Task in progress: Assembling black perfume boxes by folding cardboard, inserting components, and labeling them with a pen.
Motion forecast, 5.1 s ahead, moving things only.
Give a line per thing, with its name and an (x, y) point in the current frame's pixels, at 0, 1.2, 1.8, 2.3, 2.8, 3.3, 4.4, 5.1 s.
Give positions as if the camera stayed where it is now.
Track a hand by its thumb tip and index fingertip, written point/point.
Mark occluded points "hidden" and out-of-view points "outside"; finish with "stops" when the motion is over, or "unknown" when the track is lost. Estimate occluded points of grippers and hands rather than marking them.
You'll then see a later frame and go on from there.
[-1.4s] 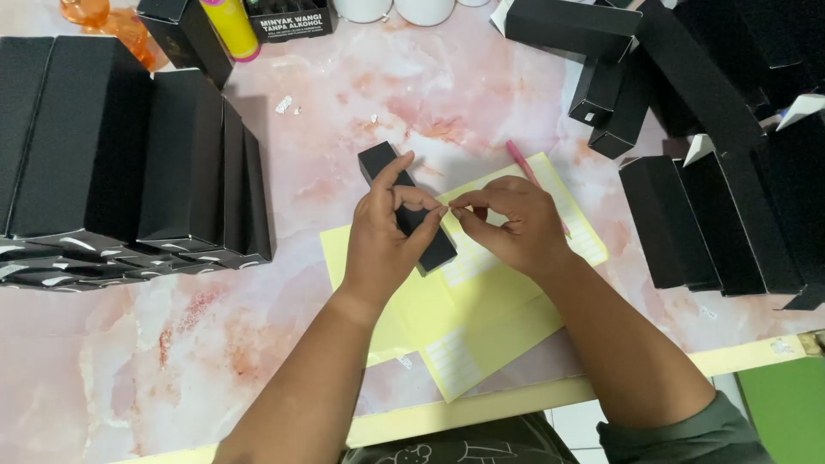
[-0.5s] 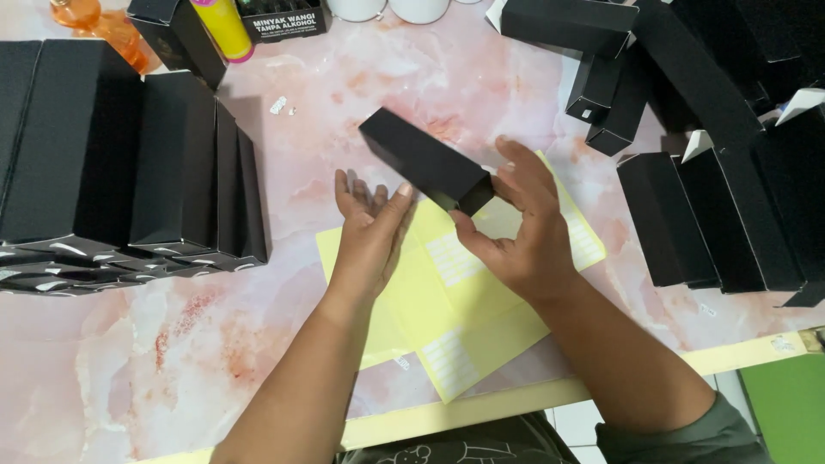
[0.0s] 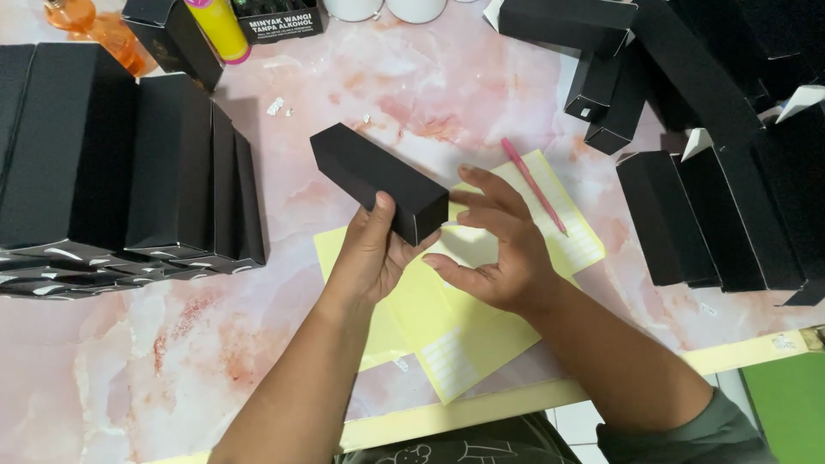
black cardboard perfume box: (379, 182) (360, 185) (367, 185) (368, 186) (390, 166) (527, 170) (182, 127) (166, 155)
small white sticker label: hidden (441, 213) (436, 219) (434, 215) hidden hidden (139, 240) (121, 238)
left hand: (383, 189)/(410, 177) (418, 204)/(394, 172) (409, 197)/(397, 175) (404, 191)/(400, 175) (422, 213)/(406, 178) (471, 281)/(442, 171) (280, 315)/(234, 280) (255, 315)/(229, 299)
right hand: (426, 256)/(463, 219) (448, 216)/(452, 210) (446, 222)/(463, 200) (448, 221)/(469, 209) (489, 188)/(498, 152) (572, 121)/(587, 94) (196, 25)/outside (180, 61)/(193, 18)

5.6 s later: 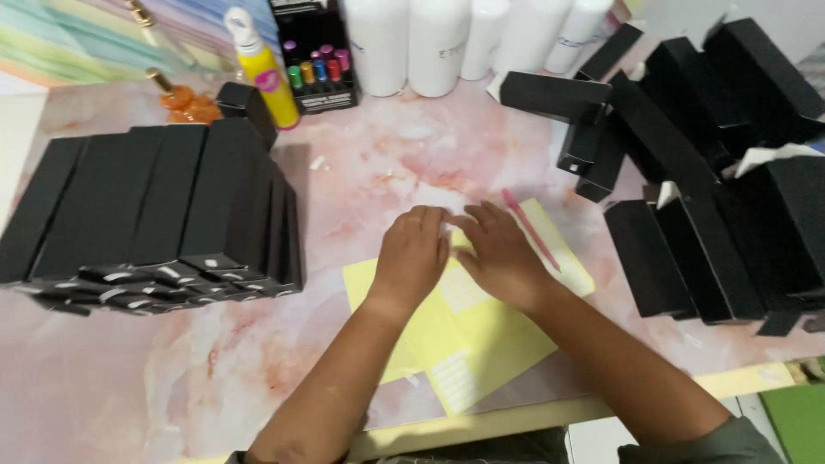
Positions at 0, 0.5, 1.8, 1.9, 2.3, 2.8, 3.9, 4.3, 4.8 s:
black cardboard perfume box: (696, 258) (696, 258) (696, 247) (700, 247) (752, 287) (556, 209) (487, 234) (485, 232) (477, 254)
left hand: (445, 239)/(446, 218) (447, 248)/(447, 236) (744, 288)/(707, 245) (747, 287)/(707, 245) (698, 269)/(647, 222) (457, 210)/(456, 203) (407, 243)/(409, 217) (401, 236)/(408, 207) (399, 274)/(394, 199)
right hand: (454, 253)/(453, 220) (458, 264)/(458, 235) (689, 304)/(715, 282) (690, 302)/(715, 282) (784, 328)/outside (591, 219)/(630, 184) (508, 228)/(523, 223) (511, 225)/(524, 225) (501, 231)/(510, 228)

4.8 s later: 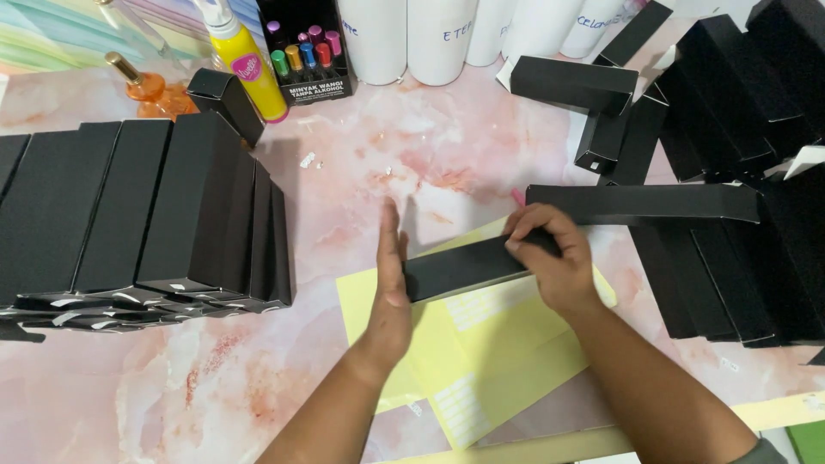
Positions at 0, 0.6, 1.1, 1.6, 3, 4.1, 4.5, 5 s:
black cardboard perfume box: (480, 264) (494, 256) (501, 275) (491, 242) (487, 234) (440, 240) (466, 262) (479, 261)
left hand: (390, 305)/(385, 209) (419, 260)/(419, 238) (442, 285)/(437, 270) (423, 260)/(414, 246) (408, 255)/(388, 234) (418, 255)/(382, 238) (451, 285)/(412, 255) (451, 288)/(421, 235)
right hand: (508, 241)/(518, 238) (535, 216)/(543, 213) (527, 219)/(527, 214) (536, 204)/(543, 202) (509, 242)/(530, 213) (517, 240)/(522, 223) (515, 260)/(527, 187) (525, 224)/(520, 223)

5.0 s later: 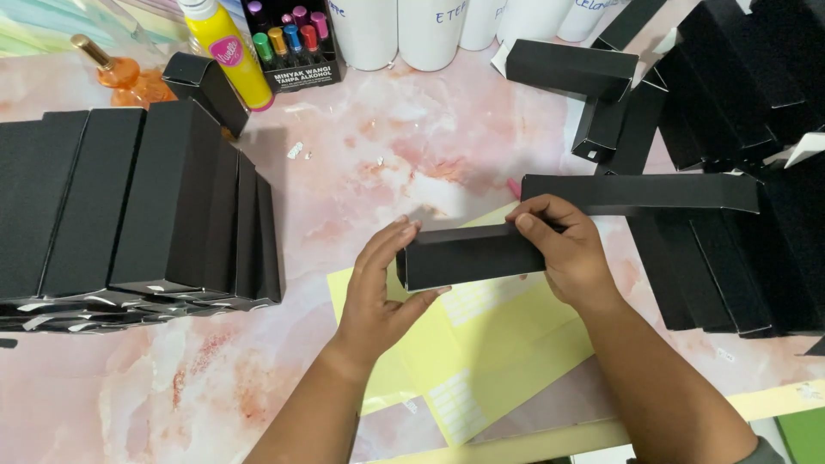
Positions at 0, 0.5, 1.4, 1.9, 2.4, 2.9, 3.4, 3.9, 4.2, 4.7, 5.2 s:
black cardboard perfume box: (472, 255) (464, 253) (459, 264) (461, 260) (480, 239) (498, 236) (510, 245) (467, 227) (455, 231) (438, 226) (465, 242)
left hand: (443, 284)/(412, 229) (428, 270)/(400, 217) (437, 272)/(428, 261) (440, 275)/(439, 268) (443, 271)/(439, 261) (440, 273)/(438, 263) (461, 284)/(463, 266) (407, 255)/(407, 246) (428, 266)/(410, 238) (406, 254)/(401, 246) (395, 254)/(355, 196)
right hand: (520, 216)/(515, 215) (500, 253)/(501, 218) (487, 261)/(490, 254) (473, 260)/(477, 263) (480, 255)/(483, 254) (489, 251)/(487, 259) (473, 268)/(478, 276) (523, 218)/(529, 224) (512, 226)/(519, 231) (517, 232)/(523, 219) (517, 235)/(508, 227)

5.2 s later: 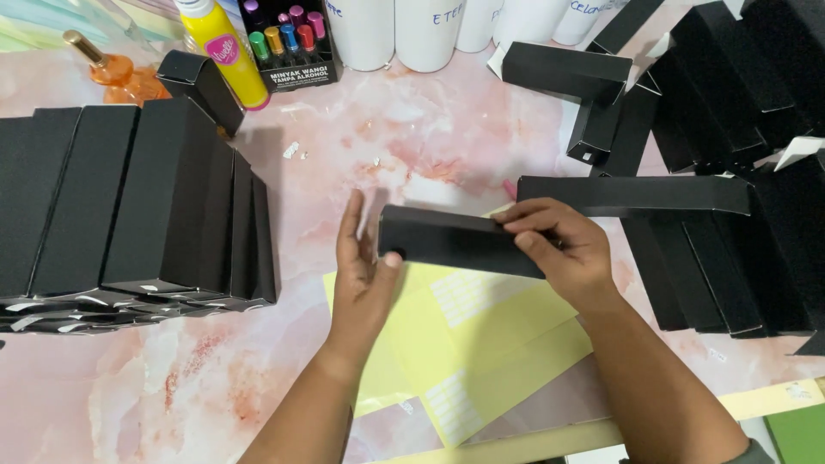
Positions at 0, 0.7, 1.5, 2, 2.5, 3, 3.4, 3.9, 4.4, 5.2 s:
black cardboard perfume box: (464, 241) (463, 253) (491, 233) (476, 247) (442, 238) (451, 248) (471, 265) (467, 267) (424, 246) (472, 250)
left hand: (394, 253)/(354, 195) (435, 275)/(429, 266) (434, 272)/(393, 232) (453, 293)/(401, 213) (398, 255)/(395, 253) (416, 261)/(399, 226) (435, 281)/(425, 265) (450, 298)/(428, 276) (407, 272)/(347, 209) (458, 292)/(440, 238)
right hand: (516, 234)/(506, 227) (489, 265)/(491, 256) (498, 237)/(501, 247) (489, 257)/(487, 261) (522, 226)/(527, 214) (517, 237)/(506, 226) (512, 245)/(516, 214) (510, 246)/(507, 232) (459, 289)/(464, 243) (513, 266)/(527, 214)

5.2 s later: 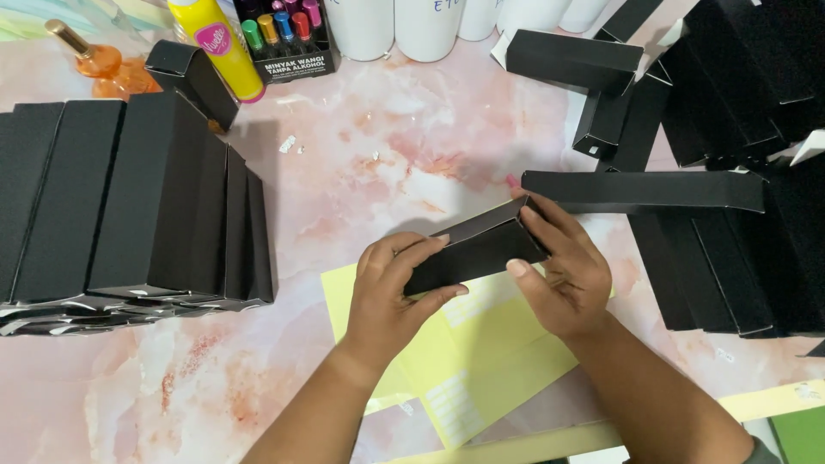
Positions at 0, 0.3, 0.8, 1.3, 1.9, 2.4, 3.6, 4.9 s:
black cardboard perfume box: (474, 247) (491, 210) (508, 216) (490, 246) (480, 250) (491, 265) (458, 255) (442, 247)
left hand: (460, 291)/(441, 235) (430, 265)/(408, 213) (457, 292)/(453, 260) (457, 291)/(439, 245) (452, 288)/(438, 236) (454, 294)/(453, 240) (402, 260)/(382, 210) (390, 269)/(373, 213)
right hand: (516, 265)/(531, 211) (560, 223)/(582, 174) (591, 197)/(595, 173) (517, 277)/(547, 233) (478, 287)/(482, 232) (493, 295)/(566, 216) (511, 260)/(512, 246) (478, 231)/(477, 203)

